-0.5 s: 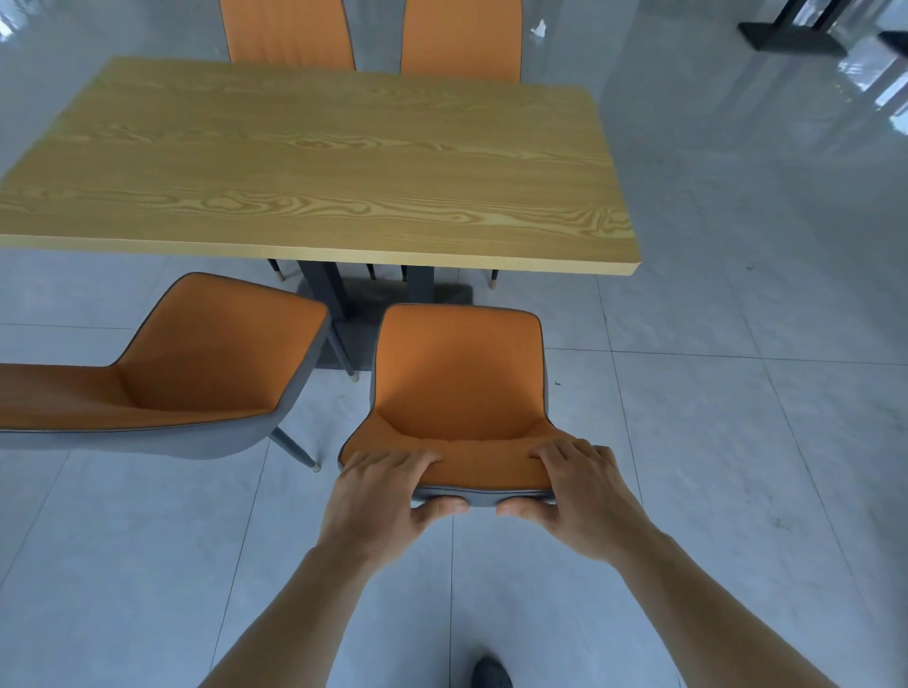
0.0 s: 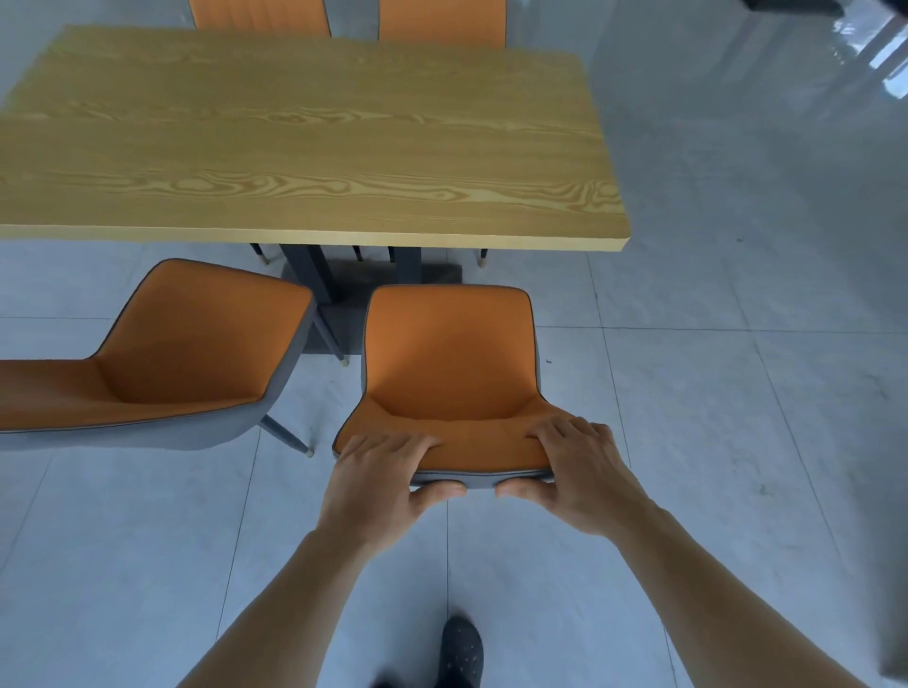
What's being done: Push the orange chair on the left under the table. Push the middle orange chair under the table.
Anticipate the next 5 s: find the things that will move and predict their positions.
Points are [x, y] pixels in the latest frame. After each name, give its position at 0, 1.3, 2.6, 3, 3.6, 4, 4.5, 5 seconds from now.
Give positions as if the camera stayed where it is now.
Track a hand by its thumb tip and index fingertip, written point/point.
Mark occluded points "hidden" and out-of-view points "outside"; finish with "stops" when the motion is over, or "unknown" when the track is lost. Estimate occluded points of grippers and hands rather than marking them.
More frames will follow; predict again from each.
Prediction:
orange chair with grey back: [177, 363] [177, 363] [186, 362] [209, 367] stops
left hand: [462, 481]/[436, 447] outside outside outside outside outside outside outside
right hand: [497, 486]/[525, 435] [37, 388]/[179, 327] outside/[17, 403] outside/[54, 403] outside/[58, 399] outside/[65, 399] outside/[60, 397] outside/[67, 402]

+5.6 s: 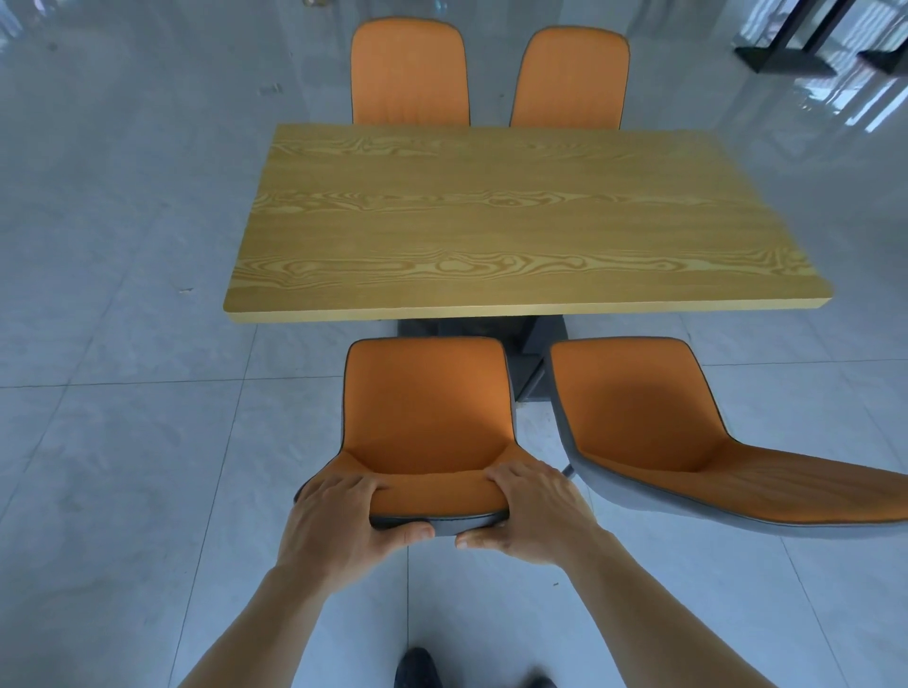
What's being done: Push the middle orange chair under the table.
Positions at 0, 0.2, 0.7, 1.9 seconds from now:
left hand: [431, 525]/[391, 480] [430, 526]/[389, 479] [435, 535]/[395, 492] [453, 516]/[402, 458]
right hand: [453, 544]/[482, 481] [455, 538]/[485, 480] [462, 546]/[504, 497] [479, 533]/[514, 466]

